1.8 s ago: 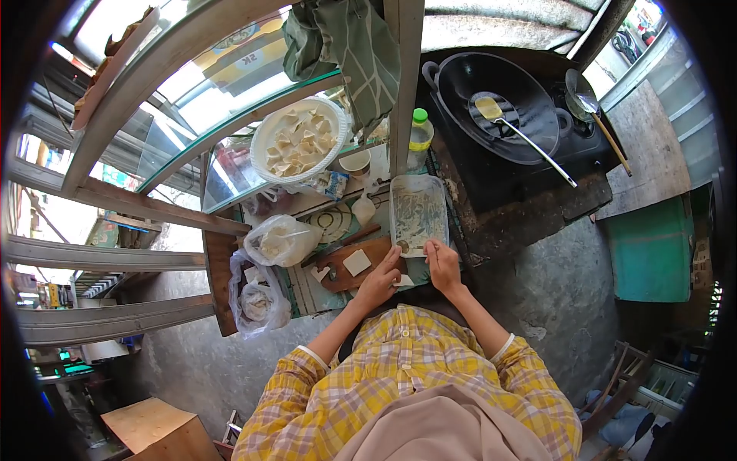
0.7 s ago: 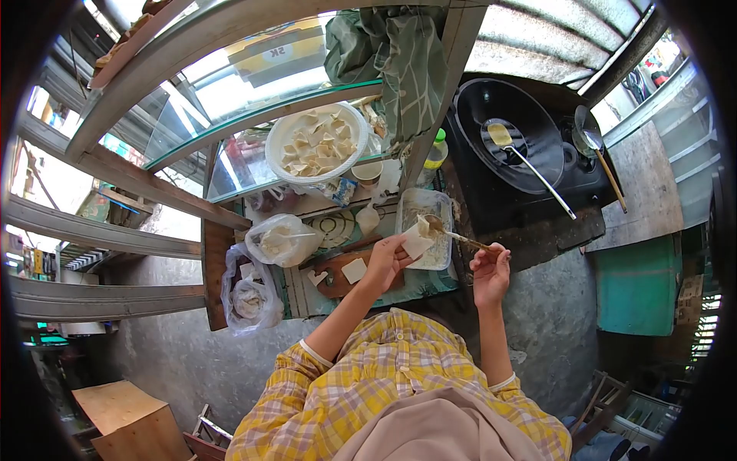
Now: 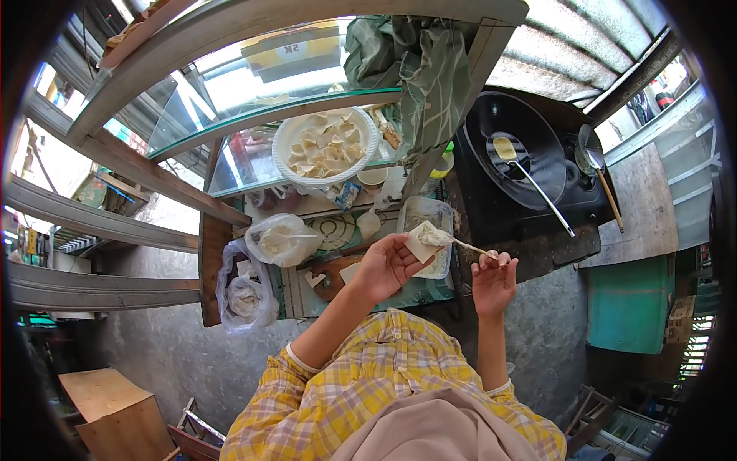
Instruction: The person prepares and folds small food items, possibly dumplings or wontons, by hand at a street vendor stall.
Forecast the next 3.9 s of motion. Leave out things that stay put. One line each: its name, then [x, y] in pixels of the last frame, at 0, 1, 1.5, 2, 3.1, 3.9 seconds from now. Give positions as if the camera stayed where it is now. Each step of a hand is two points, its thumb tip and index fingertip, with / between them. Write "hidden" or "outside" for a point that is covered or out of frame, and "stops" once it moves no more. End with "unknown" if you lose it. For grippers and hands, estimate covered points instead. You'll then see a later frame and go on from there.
small metal spoon: [458, 243] [466, 255] [472, 239] [429, 264] [441, 269] [441, 269]
square wonton wrapper: [424, 242] [420, 249] [376, 240] [390, 248] [406, 245] [409, 247]
left hand: [402, 235]/[423, 236] [400, 241]/[419, 242] [372, 231]/[379, 228] [380, 237]/[390, 237] [395, 239]/[399, 231] [388, 246]/[387, 237]
right hand: [519, 260]/[504, 269] [518, 264]/[512, 276] [519, 262]/[509, 266] [430, 279]/[430, 269] [410, 264]/[404, 243] [411, 261]/[408, 244]

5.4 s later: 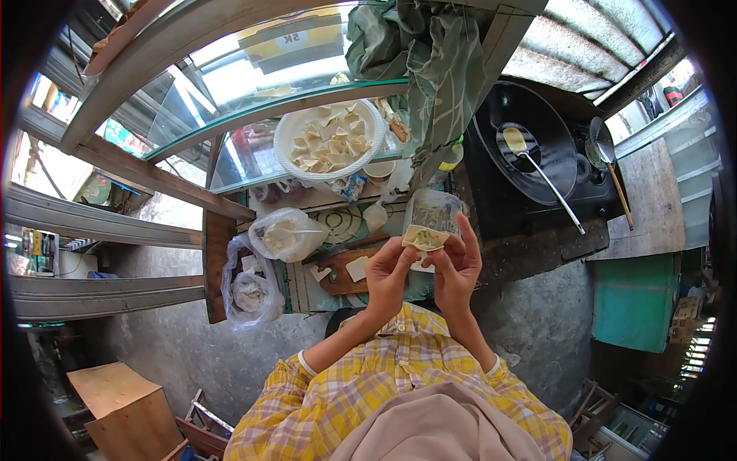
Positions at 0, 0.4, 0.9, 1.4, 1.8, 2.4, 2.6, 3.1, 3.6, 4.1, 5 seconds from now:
small metal spoon: [447, 260] [447, 260] [447, 260] [447, 260] [447, 260] [447, 260] [447, 260] [447, 260] [447, 260] [430, 247] [435, 245]
square wonton wrapper: [425, 239] [425, 241] [432, 253] [410, 257] [340, 223] hidden hidden hidden hidden hidden hidden
left hand: [411, 251]/[419, 240] [413, 245]/[416, 237] [427, 261]/[423, 247] [408, 266]/[400, 254] [341, 235]/[331, 224] [273, 238]/[276, 234] [272, 246]/[276, 243] [283, 245]/[289, 241] [358, 277]/[348, 259] [360, 279]/[355, 264] [365, 279]/[359, 261]
right hand: [437, 250]/[459, 212] [439, 251]/[479, 213] [440, 253]/[479, 238] [416, 256]/[456, 248] [350, 223]/[366, 186] [305, 107]/[301, 94] [303, 110]/[302, 97] [294, 110]/[296, 97] [416, 232]/[424, 218] [431, 254]/[433, 247] [448, 246]/[445, 244]

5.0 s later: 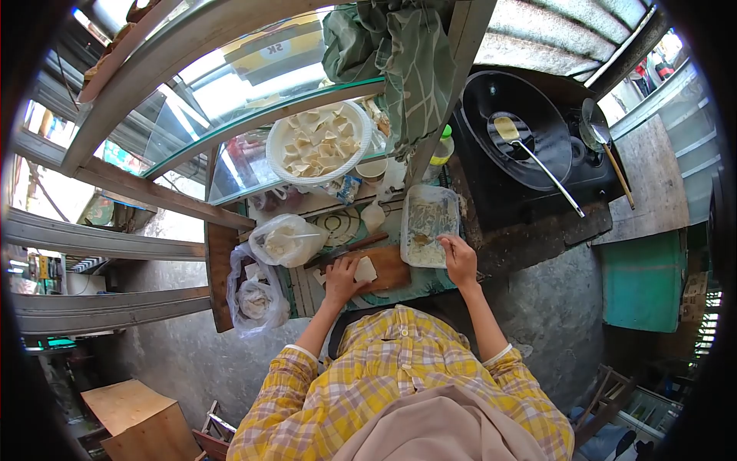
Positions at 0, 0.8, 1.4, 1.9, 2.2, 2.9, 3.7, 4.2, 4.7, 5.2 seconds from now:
small metal spoon: [433, 240] [431, 242] [431, 251] [443, 258] [445, 260] [474, 249] [474, 243] [472, 246] [475, 245] [446, 252]
square wonton wrapper: [365, 270] [369, 269] hidden hidden hidden [414, 255] [440, 235] [443, 234] [436, 236] [412, 237]
left hand: [366, 279]/[359, 261] [382, 280]/[376, 277] [410, 289]/[405, 286] [417, 291]/[412, 289] [417, 292]/[412, 290] [404, 248]/[409, 244] [424, 236]/[434, 228] [426, 235]/[438, 229] [421, 238]/[431, 227] [399, 237]/[407, 227]
right hand: [445, 240]/[442, 238] [443, 243]/[441, 242] [448, 240]/[439, 249] [464, 256]/[454, 260] [469, 258]/[457, 261] [512, 260]/[496, 256] [524, 262]/[507, 258] [509, 265]/[503, 266] [513, 266]/[507, 268] [447, 279]/[441, 264]

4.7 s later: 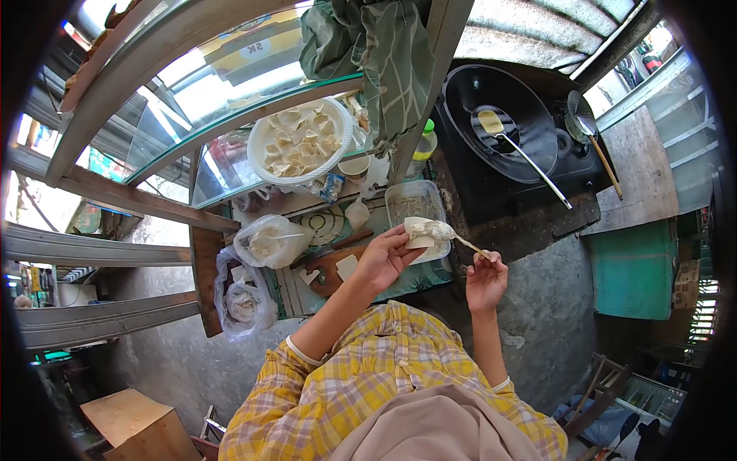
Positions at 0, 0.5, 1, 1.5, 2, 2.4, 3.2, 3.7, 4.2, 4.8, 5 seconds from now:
small metal spoon: [461, 240] [432, 248] hidden hidden hidden hidden hidden hidden hidden [403, 263] [403, 263]
square wonton wrapper: [420, 233] [396, 234] [409, 247] [420, 245] [424, 236] [425, 238] [424, 251] [411, 262] [330, 247] [256, 135] hidden
left hand: [405, 234]/[416, 223] [382, 235]/[391, 224] [395, 246]/[403, 233] [402, 245]/[413, 235] [413, 246]/[417, 234] [415, 249]/[414, 237] [415, 261]/[414, 248] [402, 269]/[402, 258] [327, 259]/[319, 246] [257, 253]/[255, 248] [258, 258]/[256, 253]
right hand: [500, 260]/[494, 262] [434, 274]/[427, 260] [415, 263]/[422, 233] [426, 250]/[445, 226] [429, 240]/[455, 216] [427, 242]/[466, 214] [425, 258]/[471, 214] [415, 266]/[450, 224] [335, 248]/[348, 192] [258, 132]/[252, 114] [261, 137]/[255, 117]

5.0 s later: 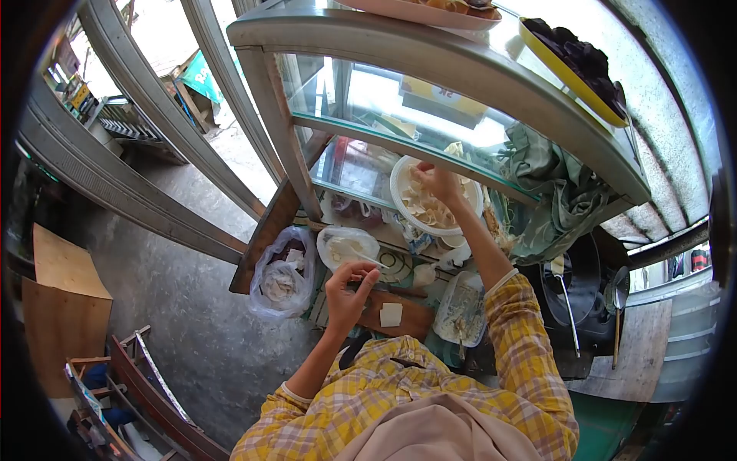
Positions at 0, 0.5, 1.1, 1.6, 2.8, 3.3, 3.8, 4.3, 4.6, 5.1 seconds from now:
small metal spoon: [461, 339] [461, 339] [456, 330] [482, 326] [477, 337] [471, 336] [469, 334] [473, 331] [474, 331] [478, 336]
clear plastic filling container: [462, 309] [462, 309] [462, 309] [466, 309] [467, 306] [471, 307] [475, 307] [478, 309] [481, 310] [486, 311]
left hand: [375, 273]/[373, 267] [392, 310]/[392, 296] [394, 323]/[395, 315] [429, 350]/[426, 347] [419, 362]/[414, 356] stops
right hand: [415, 171]/[419, 151] [469, 317]/[477, 303] [440, 353]/[450, 330] [486, 328]/[484, 329] [472, 342]/[471, 341] [466, 338]/[469, 333] [464, 335]/[465, 331] [471, 335]/[470, 333] [474, 330]/[470, 330] [495, 338]/[483, 341]

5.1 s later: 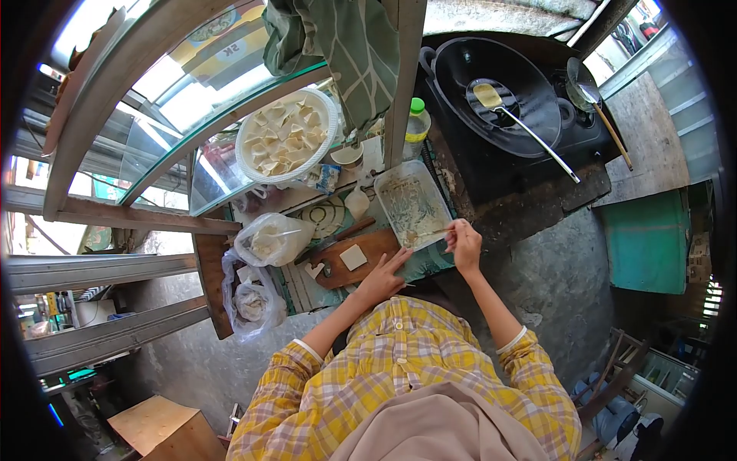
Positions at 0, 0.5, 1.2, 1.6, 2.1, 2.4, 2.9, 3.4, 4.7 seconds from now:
small metal spoon: [431, 234] [458, 223] [468, 217] [470, 222] [465, 230] [462, 231] [460, 229] [432, 237] hidden
square wonton wrapper: hidden [403, 246] [424, 214] [430, 222] [428, 227] [422, 229] [399, 230] [389, 228] [415, 224]
left hand: [404, 289]/[395, 287] [394, 246]/[399, 246] [406, 214]/[417, 205] [406, 222]/[423, 215] [405, 227]/[428, 225] [399, 229]/[419, 226] [379, 233]/[395, 227] [373, 227]/[383, 221] [396, 224]/[407, 217]
right hand: [460, 221]/[449, 231] [506, 237]/[490, 232] [547, 240]/[523, 233] [529, 235]/[520, 239] [510, 245]/[506, 250] [508, 245]/[504, 251] [506, 246]/[501, 248] [441, 256]/[437, 247] [441, 242]/[429, 224]

